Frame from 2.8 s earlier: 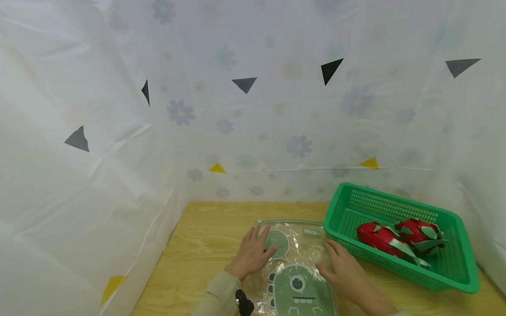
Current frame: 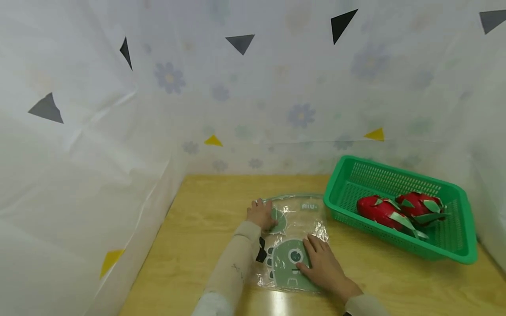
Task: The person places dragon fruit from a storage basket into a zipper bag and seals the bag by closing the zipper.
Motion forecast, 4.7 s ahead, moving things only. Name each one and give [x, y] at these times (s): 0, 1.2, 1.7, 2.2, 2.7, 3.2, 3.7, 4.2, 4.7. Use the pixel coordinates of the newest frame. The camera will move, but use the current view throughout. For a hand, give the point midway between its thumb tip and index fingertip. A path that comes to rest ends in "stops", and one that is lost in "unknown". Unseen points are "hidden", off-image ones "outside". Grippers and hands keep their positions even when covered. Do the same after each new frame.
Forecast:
clear zipper bag with green cartoon print: [289, 241] [289, 249] [290, 249] [294, 250] [296, 251] [294, 254] [284, 252] [279, 249] [278, 247]
left hand: [277, 212] [267, 212] [265, 206] [268, 203] [273, 208] [291, 210] [303, 216] [301, 210] [299, 201]
right hand: [302, 251] [306, 258] [309, 257] [311, 257] [307, 246] [295, 216] [294, 207] [297, 212] [290, 219]

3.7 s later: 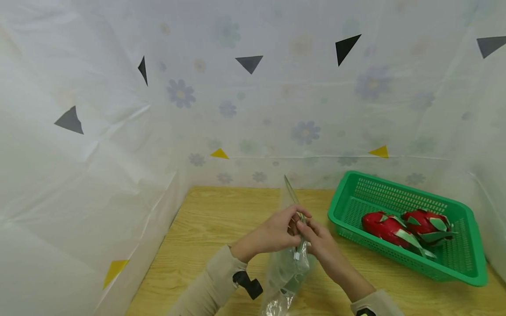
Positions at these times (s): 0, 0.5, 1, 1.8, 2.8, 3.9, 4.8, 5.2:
clear zipper bag with green cartoon print: [289, 265] [284, 262] [283, 260] [293, 257] [285, 244] [284, 224] [290, 245] [295, 257]
left hand: [308, 229] [307, 223] [304, 214] [307, 220] [280, 207] [279, 193] [287, 214] [293, 226]
right hand: [299, 220] [302, 224] [295, 231] [311, 235] [332, 247] [323, 234] [335, 251] [334, 244]

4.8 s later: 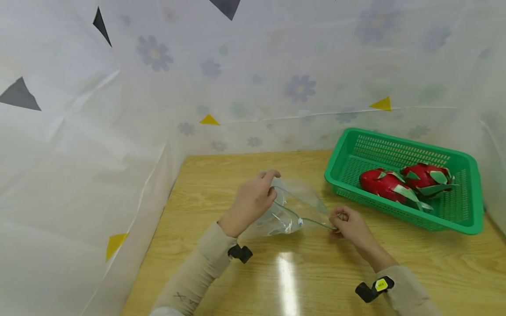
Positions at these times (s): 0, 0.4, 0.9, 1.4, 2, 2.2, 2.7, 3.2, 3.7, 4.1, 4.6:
clear zipper bag with green cartoon print: [285, 212] [289, 223] [286, 222] [284, 222] [283, 220] [281, 219] [275, 218] stops
red dragon fruit with long green leaves: [386, 185] [386, 185] [386, 185] [386, 185] [386, 185] [386, 185] [386, 185] [372, 182] [371, 181] stops
left hand: [280, 182] [286, 194] [281, 195] [283, 193] stops
right hand: [331, 215] [330, 208] [335, 208] [337, 198] [364, 183] [372, 180] [381, 175] stops

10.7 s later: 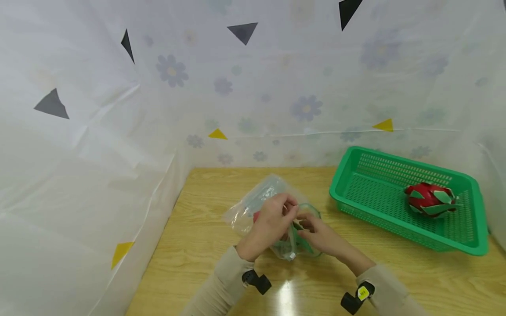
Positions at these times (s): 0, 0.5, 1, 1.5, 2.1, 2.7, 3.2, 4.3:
clear zipper bag with green cartoon print: [261, 206] [261, 205] [262, 204] [259, 202] [290, 209] [286, 199] [294, 194] [298, 195]
red dragon fruit with long green leaves: [283, 233] [283, 231] [283, 231] [283, 231] [276, 222] [274, 220] [286, 220] [295, 229]
left hand: [301, 207] [301, 206] [303, 203] [304, 201] [285, 185] [266, 162] [255, 150] [262, 147]
right hand: [298, 221] [334, 215] [354, 218] [325, 235] [328, 212] [330, 187] [340, 169] [344, 161]

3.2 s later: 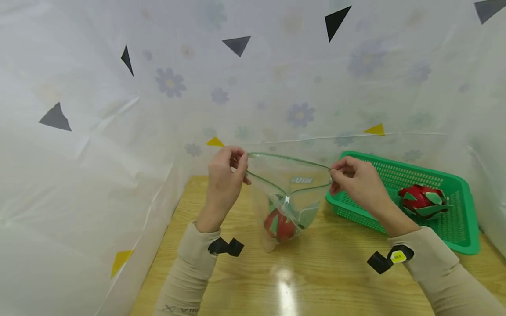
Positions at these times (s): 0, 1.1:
red dragon fruit with long green leaves: [281, 223] [288, 230]

